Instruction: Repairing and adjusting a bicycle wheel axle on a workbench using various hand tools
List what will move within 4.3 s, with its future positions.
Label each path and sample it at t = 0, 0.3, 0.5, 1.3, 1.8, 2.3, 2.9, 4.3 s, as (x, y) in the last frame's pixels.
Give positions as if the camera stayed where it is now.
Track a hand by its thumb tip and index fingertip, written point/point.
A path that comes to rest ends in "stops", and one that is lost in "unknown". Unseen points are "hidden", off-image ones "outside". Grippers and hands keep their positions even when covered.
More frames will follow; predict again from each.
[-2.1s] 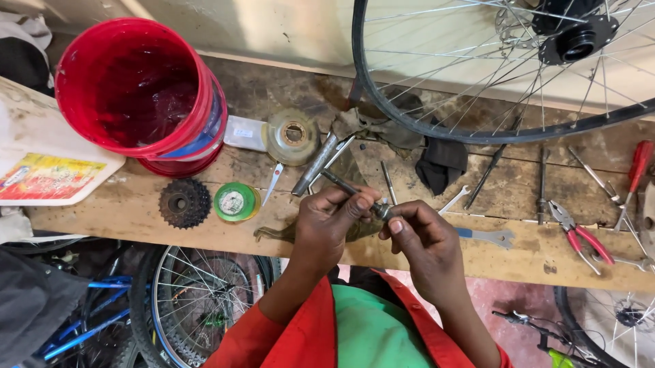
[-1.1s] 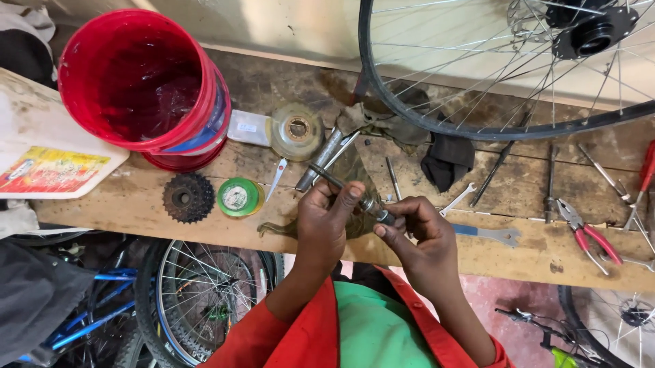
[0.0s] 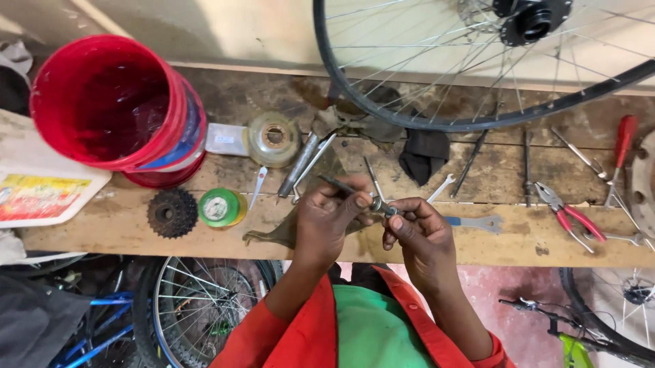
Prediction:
dark threaded axle with cone: (359, 197) (394, 195) (439, 190) (487, 179) (449, 192) (457, 194) (478, 190) (640, 264)
small axle nut: (392, 213) (423, 213) (459, 208) (505, 201) (494, 214) (484, 182) (482, 177) (482, 177)
left hand: (365, 194)/(363, 182) (405, 192)/(394, 183) (447, 187)/(443, 168) (487, 180)/(480, 168) (465, 176)/(450, 179) (475, 191)/(457, 191) (490, 184)/(475, 185) outside
right hand: (394, 219)/(391, 207) (427, 221)/(426, 209) (465, 216)/(460, 205) (512, 208)/(506, 196) (498, 216)/(503, 210) (485, 188)/(485, 181) (528, 212)/(511, 204) (651, 280)/outside

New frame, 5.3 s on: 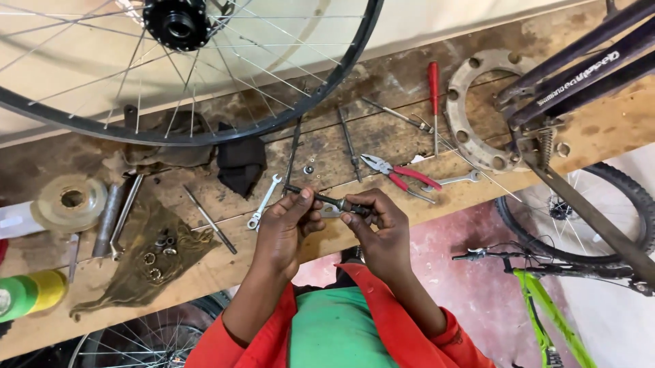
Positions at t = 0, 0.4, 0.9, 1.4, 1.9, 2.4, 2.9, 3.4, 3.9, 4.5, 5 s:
dark threaded axle with cone: (327, 200) (333, 208) (332, 201) (405, 180) (422, 174) (428, 175) (408, 171) (360, 177) (330, 184) (283, 190) (250, 200)
silver open-ended wrench: (453, 180) (453, 180) (453, 180) (455, 177) (455, 177) (451, 179) (450, 177) (421, 174) (361, 174) (330, 162) (292, 170)
left hand: (307, 190)/(316, 194) (319, 199)/(324, 207) (323, 196)/(327, 204) (398, 171)/(399, 182) (420, 166)/(420, 174) (429, 168)/(428, 175) (392, 160)/(395, 175) (348, 173)/(354, 182) (322, 182)/(328, 185) (271, 191)/(278, 191) (241, 200)/(248, 198)
right hand: (344, 212)/(348, 198) (351, 222)/(352, 209) (382, 213)/(381, 203) (446, 192)/(446, 184) (459, 186)/(455, 170) (458, 186)/(454, 178) (464, 187)/(470, 191) (426, 191)/(429, 188) (359, 186)/(360, 191) (325, 170)/(320, 180) (276, 186)/(279, 188)

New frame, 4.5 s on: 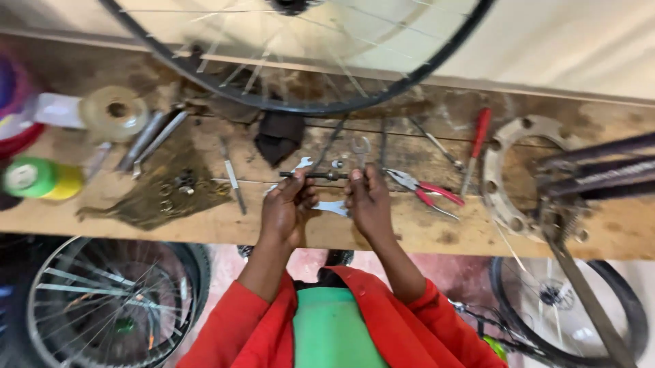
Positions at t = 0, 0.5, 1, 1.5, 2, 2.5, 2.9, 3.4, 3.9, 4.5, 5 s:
dark threaded axle with cone: (312, 175) (278, 173) (309, 157) (312, 156) (260, 145) (216, 124) (210, 119) (226, 129) (227, 136) (267, 146) (404, 155)
silver open-ended wrench: (361, 166) (310, 159) (340, 158) (342, 157) (286, 140) (229, 119) (220, 112) (240, 122) (244, 129) (296, 148) (423, 183)
dark flat cone wrench: (194, 59) (194, 59) (194, 59) (194, 59) (194, 59) hidden hidden hidden (95, 29) (161, 147) (340, 204)
black cloth rag: (278, 136) (278, 136) (278, 136) (265, 139) (270, 151) stops
left hand: (301, 171)/(307, 175) (269, 170)/(276, 170) (279, 159)/(263, 138) (250, 152)/(255, 174) (165, 108)/(174, 105) (186, 85)/(178, 73) (174, 74)/(177, 72) (174, 67)/(177, 73) (102, 31)/(93, 34) (149, 138)/(139, 147) (330, 209)/(317, 210)
right hand: (358, 171)/(349, 178) (308, 169)/(309, 171) (337, 164)/(339, 170) (338, 164)/(340, 176) (284, 150)/(289, 156) (231, 132)/(239, 137) (224, 126)/(230, 132) (243, 136)/(248, 140) (245, 144)/(252, 146) (294, 158)/(296, 157) (414, 177)/(408, 174)

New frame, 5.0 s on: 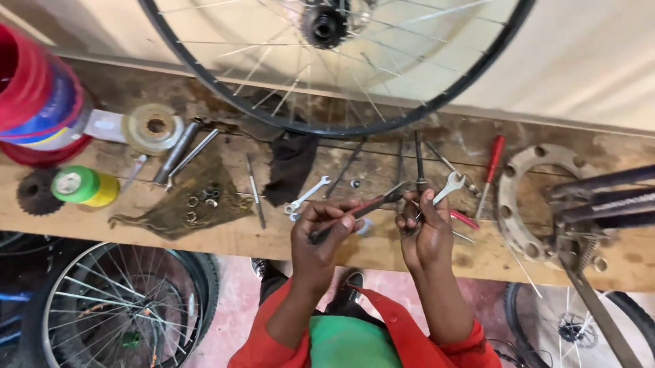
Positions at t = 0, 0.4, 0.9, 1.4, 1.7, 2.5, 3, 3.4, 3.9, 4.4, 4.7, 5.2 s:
dark threaded axle with cone: (420, 172) (443, 172) (437, 159) (387, 182) (374, 192) (361, 207) (351, 217) (359, 216) (364, 221) (362, 227) (355, 223) (349, 224)
silver open-ended wrench: (438, 198) (464, 198) (472, 186) (430, 196) (419, 200) (395, 226) (393, 234) (400, 229) (394, 229) (408, 226) (399, 252) (375, 248)
dark flat cone wrench: (358, 214) (406, 241) (383, 206) (382, 213) (380, 224) (371, 227) (366, 231) (364, 233) (366, 230) (370, 230) (363, 227) (356, 228)
left hand: (350, 217)/(337, 218) (386, 265)/(382, 256) (382, 215)/(394, 211) (382, 216)/(395, 206) (379, 228)/(391, 217) (374, 233)/(382, 225) (374, 237)/(376, 219) (358, 244)/(345, 215) (370, 232)/(360, 215) (370, 234)/(360, 227) (358, 227)/(354, 235) (352, 229)/(343, 235)
right hand: (429, 193)/(423, 191) (446, 195)/(450, 197) (451, 179)/(453, 168) (414, 201)/(413, 196) (402, 210)/(402, 202) (383, 229)/(388, 218) (374, 235)/(376, 230) (385, 232)/(386, 228) (382, 234)/(381, 230) (397, 232)/(398, 217) (396, 260)/(391, 243) (369, 252)/(364, 226)

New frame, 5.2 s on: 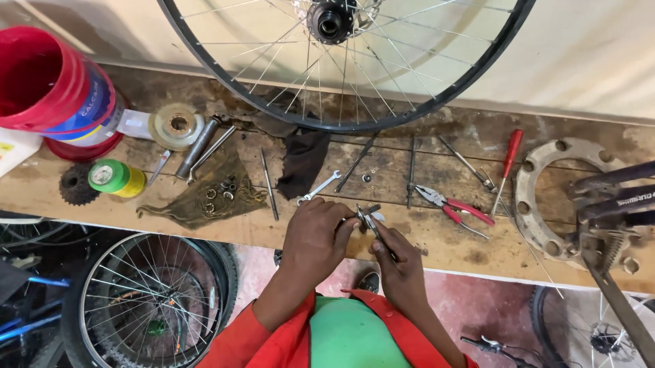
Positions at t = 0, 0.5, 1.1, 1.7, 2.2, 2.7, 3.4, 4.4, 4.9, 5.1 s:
dark threaded axle with cone: (354, 215) (349, 217) (352, 208) (369, 221) (363, 207) (362, 207) (350, 194) (338, 173) (331, 172) (332, 169)
silver open-ended wrench: (382, 239) (372, 231) (367, 221) (375, 219) (382, 230) (383, 217) (373, 202) (355, 182) stops
dark flat cone wrench: (360, 218) (356, 217) (357, 210) (366, 217) (366, 206) (365, 207) (355, 194) (339, 171) (329, 171) hidden
left hand: (357, 219)/(348, 225) (352, 223)/(348, 225) (355, 213)/(350, 215) (367, 221)/(362, 225) (363, 212)/(358, 211) (363, 212)/(360, 214) (355, 200)/(351, 199) (334, 172)/(334, 177) (334, 179)/(322, 171) (348, 174)/(326, 157)
right hand: (375, 243)/(371, 218) (357, 228)/(352, 221) (348, 220)/(364, 234) (362, 214)/(358, 202) (378, 232)/(380, 223) (395, 237)/(382, 212) (361, 223)/(358, 196) (348, 193)/(349, 187) (342, 192)/(343, 185) (350, 193)/(353, 195)

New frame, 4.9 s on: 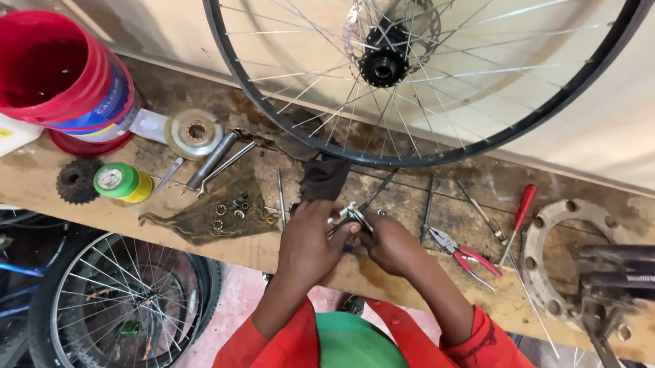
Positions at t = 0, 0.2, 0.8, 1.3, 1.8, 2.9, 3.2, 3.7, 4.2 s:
silver open-ended wrench: (365, 225) (366, 223) (374, 230) (381, 235) (391, 238) (395, 241) (394, 244) (391, 249) hidden
left hand: (353, 227)/(340, 216) (369, 224)/(346, 201) (367, 215)/(356, 222) (352, 209)/(349, 216) (364, 213)/(359, 216) (361, 209)/(357, 219) (367, 219)/(364, 227) (353, 217)/(350, 224) (349, 212)/(348, 218)
right hand: (356, 236)/(357, 227) (363, 236)/(364, 238) (371, 247)/(372, 232) (387, 265)/(411, 214) (414, 221)/(410, 195) (610, 263)/(590, 190) (422, 217)/(440, 179) (350, 264)/(365, 241) (382, 243)/(389, 213)

